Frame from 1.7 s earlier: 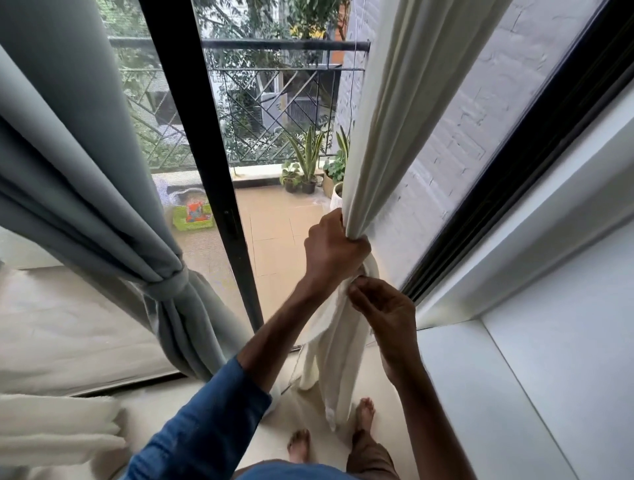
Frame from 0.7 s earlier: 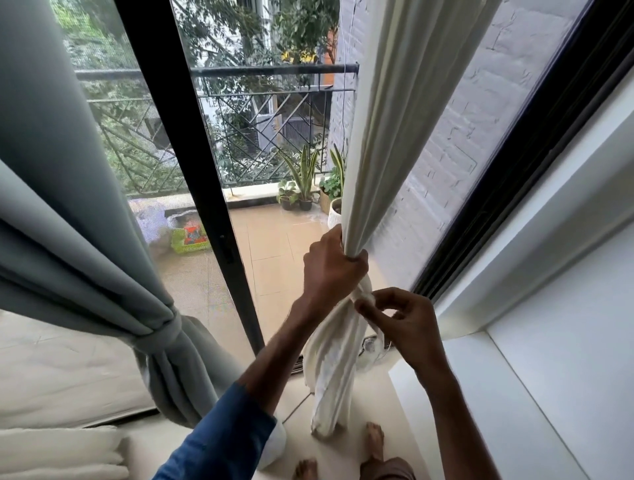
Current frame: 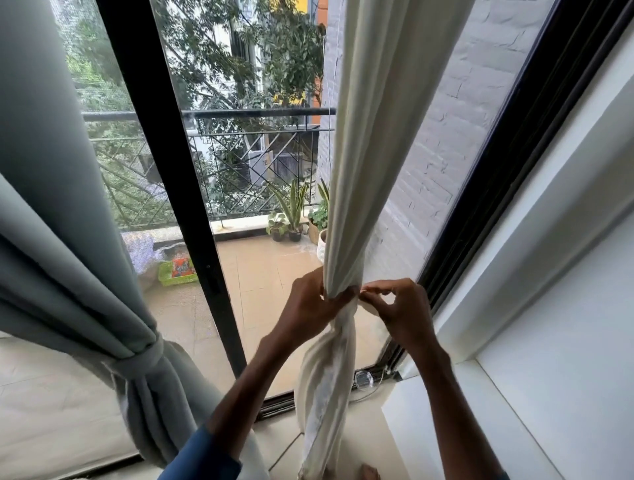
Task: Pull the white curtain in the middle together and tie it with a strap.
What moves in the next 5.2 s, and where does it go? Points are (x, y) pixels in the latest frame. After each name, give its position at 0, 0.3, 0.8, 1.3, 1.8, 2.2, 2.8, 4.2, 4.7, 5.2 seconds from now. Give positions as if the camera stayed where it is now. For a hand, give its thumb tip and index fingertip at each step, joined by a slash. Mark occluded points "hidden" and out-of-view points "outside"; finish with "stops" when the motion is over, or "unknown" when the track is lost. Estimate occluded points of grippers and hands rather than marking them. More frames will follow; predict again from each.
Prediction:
white curtain: (349, 242) (342, 245) (339, 248) (333, 244) (331, 248) (326, 250) (336, 252) (327, 253) (337, 261) (350, 257)
white fabric strap: (367, 302) (364, 290) (337, 299) (332, 314) (325, 330) (348, 331) (339, 343) (339, 327) (344, 305) (329, 316)
left hand: (355, 288)/(345, 284) (352, 296)/(341, 275) (350, 290)/(326, 279) (340, 275)/(318, 284) (330, 278)/(314, 285) (332, 286)/(334, 297) (353, 274)/(354, 289) (337, 305)/(325, 290) (336, 321)/(341, 297) (328, 312)/(336, 292)
right hand: (361, 292)/(361, 288) (339, 290)/(353, 289) (345, 306)/(330, 298) (301, 324)/(311, 316) (313, 325)/(310, 330) (338, 334)/(341, 329) (332, 339)/(337, 323) (359, 340)/(353, 344) (345, 282)/(345, 281) (338, 281)/(324, 259)

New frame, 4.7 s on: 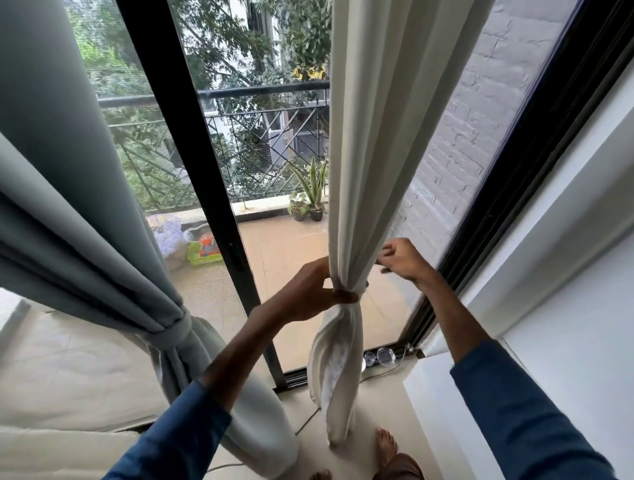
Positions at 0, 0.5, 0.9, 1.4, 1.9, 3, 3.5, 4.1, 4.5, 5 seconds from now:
white curtain: (357, 238) (370, 234) (353, 223) (366, 223) (371, 230) (357, 228) (358, 222) (352, 226) (357, 228) (195, 469)
white fabric strap: (365, 282) (349, 293) (346, 273) (367, 296) (379, 293) (359, 291) (351, 283) (344, 281) (350, 284) (355, 288)
left hand: (356, 297)/(361, 274) (348, 289)/(356, 269) (352, 272)/(345, 265) (362, 271)/(353, 268) (367, 279)/(360, 275) (365, 266)/(350, 270) (358, 258)/(350, 265) (356, 276)/(342, 272) (356, 271)/(357, 278) (348, 318)/(320, 320)
right hand: (365, 259)/(365, 258) (357, 256)/(343, 236) (340, 323)/(356, 302) (378, 309)/(374, 294) (377, 297)/(395, 286) (375, 296)/(366, 286) (361, 277)/(359, 272) (349, 277)/(360, 275) (355, 280)/(353, 277) (377, 290)/(378, 277)

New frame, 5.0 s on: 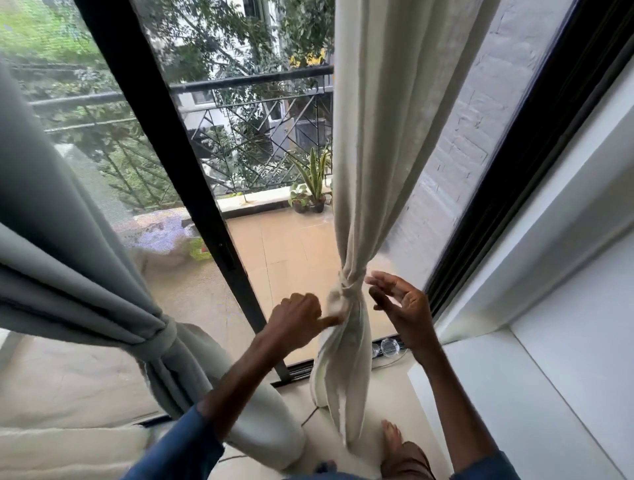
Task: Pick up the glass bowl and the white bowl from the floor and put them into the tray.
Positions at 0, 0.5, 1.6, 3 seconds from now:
left hand: (343, 319)/(315, 321) (429, 375)/(421, 379) (397, 361)/(397, 369) (382, 357)/(390, 358)
right hand: (373, 289)/(374, 275) (434, 355)/(428, 356) (405, 365)/(401, 365) (393, 359)/(392, 360)

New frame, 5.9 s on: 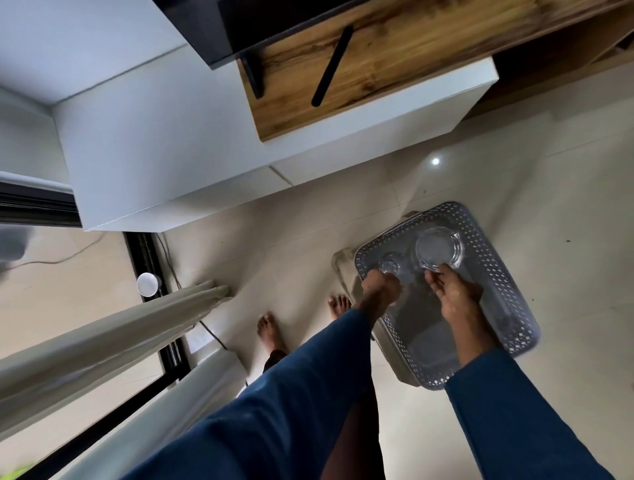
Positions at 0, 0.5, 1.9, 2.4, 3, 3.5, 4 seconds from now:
white curtain: (94, 351) (94, 351) (68, 450) (123, 409) (129, 417) (50, 431) (90, 379)
white bowl: (148, 285) (148, 285) (148, 285) (147, 284) (149, 280) (135, 266) (202, 238)
left hand: (393, 281)/(396, 284) (381, 279)/(387, 293) (106, 304)/(111, 307) (154, 306)/(151, 307) (152, 309)/(153, 309) (115, 314)/(120, 312) (177, 284)/(188, 289)
right hand: (436, 266)/(436, 271) (412, 289)/(409, 293) (125, 283)/(133, 287) (146, 284)/(157, 288) (154, 283)/(158, 288) (138, 275)/(138, 286) (204, 257)/(201, 271)

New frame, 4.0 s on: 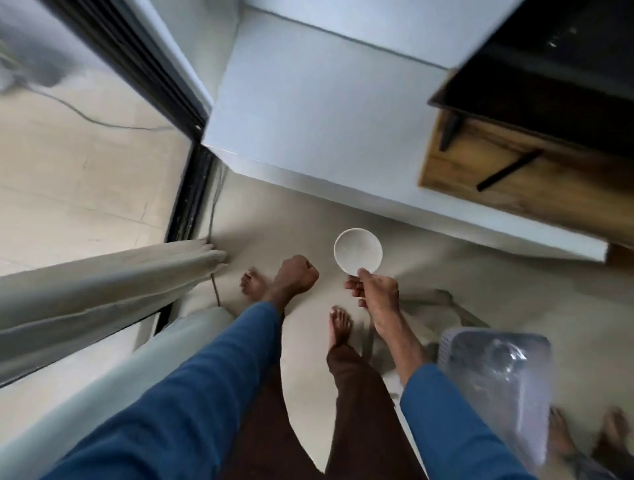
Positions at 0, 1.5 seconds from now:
white bowl: (358, 251) (463, 387)
left hand: (309, 275)/(311, 282) (432, 390)/(434, 397)
right hand: (360, 273)/(349, 282) (462, 404)/(449, 409)

